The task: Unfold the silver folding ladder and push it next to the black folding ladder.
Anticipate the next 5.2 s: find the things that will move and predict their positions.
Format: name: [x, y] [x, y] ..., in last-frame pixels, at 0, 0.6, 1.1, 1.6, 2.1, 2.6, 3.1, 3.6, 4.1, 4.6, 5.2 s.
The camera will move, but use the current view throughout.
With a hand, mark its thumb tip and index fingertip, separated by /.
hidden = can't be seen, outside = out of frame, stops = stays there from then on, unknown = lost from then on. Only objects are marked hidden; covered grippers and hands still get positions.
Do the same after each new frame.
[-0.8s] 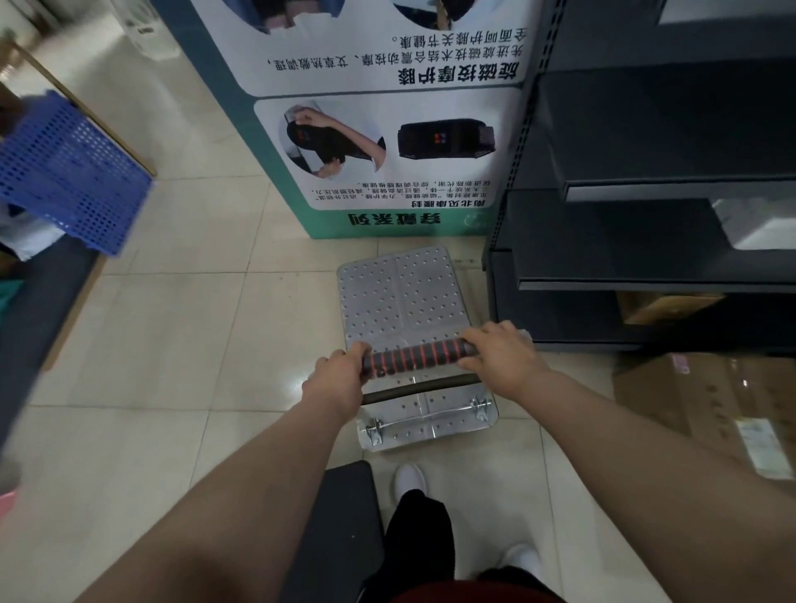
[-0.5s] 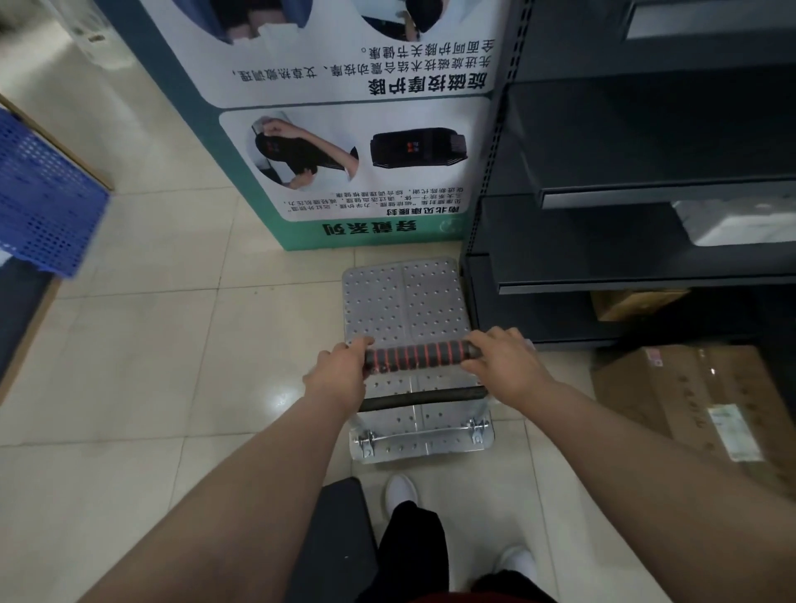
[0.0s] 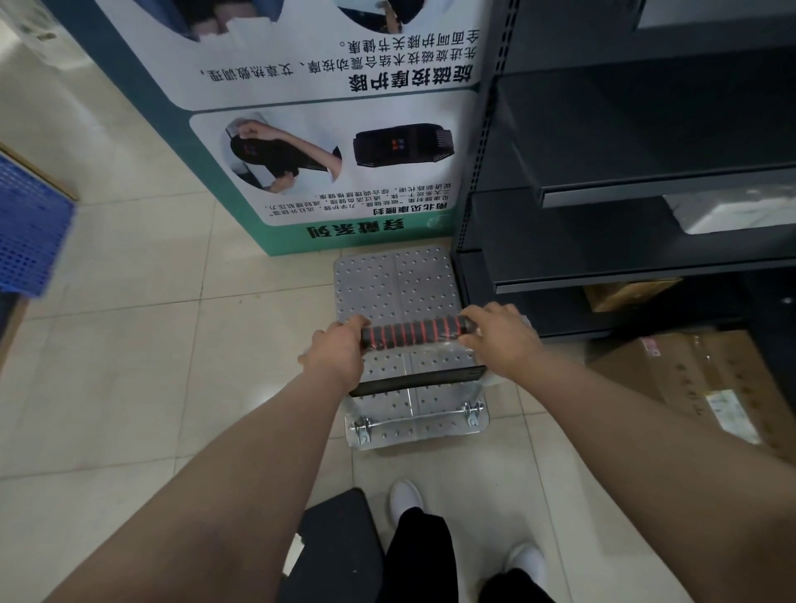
silver platform cart: [408, 344] [396, 309] [397, 304] [416, 328] [412, 306] stops
black platform cart: [336, 550] [336, 550] [336, 550] [336, 550] [336, 550] [336, 550] outside outside outside outside outside
left hand: [353, 347]/[366, 327] [344, 301]/[355, 297] [347, 307]/[353, 302] [354, 342]/[342, 302] outside/[365, 599] outside unknown
right hand: [460, 332]/[459, 321] [454, 291]/[451, 279] [454, 294]/[454, 282] [447, 323]/[432, 286] [457, 554]/[425, 512] outside unknown

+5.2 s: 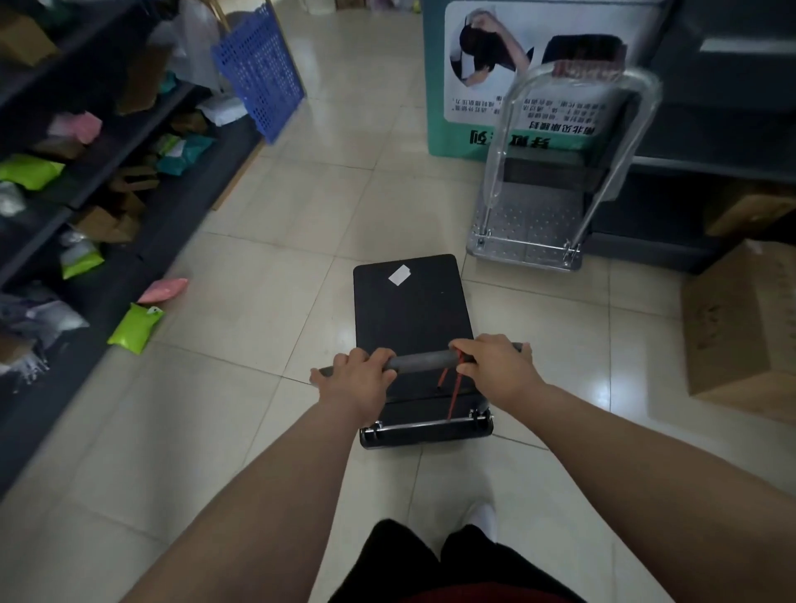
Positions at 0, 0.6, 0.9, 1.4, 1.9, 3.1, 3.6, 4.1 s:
black platform cart: [415, 348] [381, 239] [376, 205] [393, 154] [401, 127] [394, 71] [396, 68] [400, 65]
left hand: [387, 366]/[388, 355] [359, 244]/[364, 240] [352, 208]/[359, 207] [365, 158]/[370, 159] [372, 130]/[374, 131] [391, 75]/[391, 78] [394, 68]/[395, 71] [396, 74]/[403, 61]
right hand: [461, 360]/[448, 346] [417, 246]/[415, 233] [416, 209]/[409, 200] [420, 159]/[414, 154] [423, 127]/[418, 125] [433, 74]/[432, 74] [435, 71]/[436, 66] [439, 78]/[453, 59]

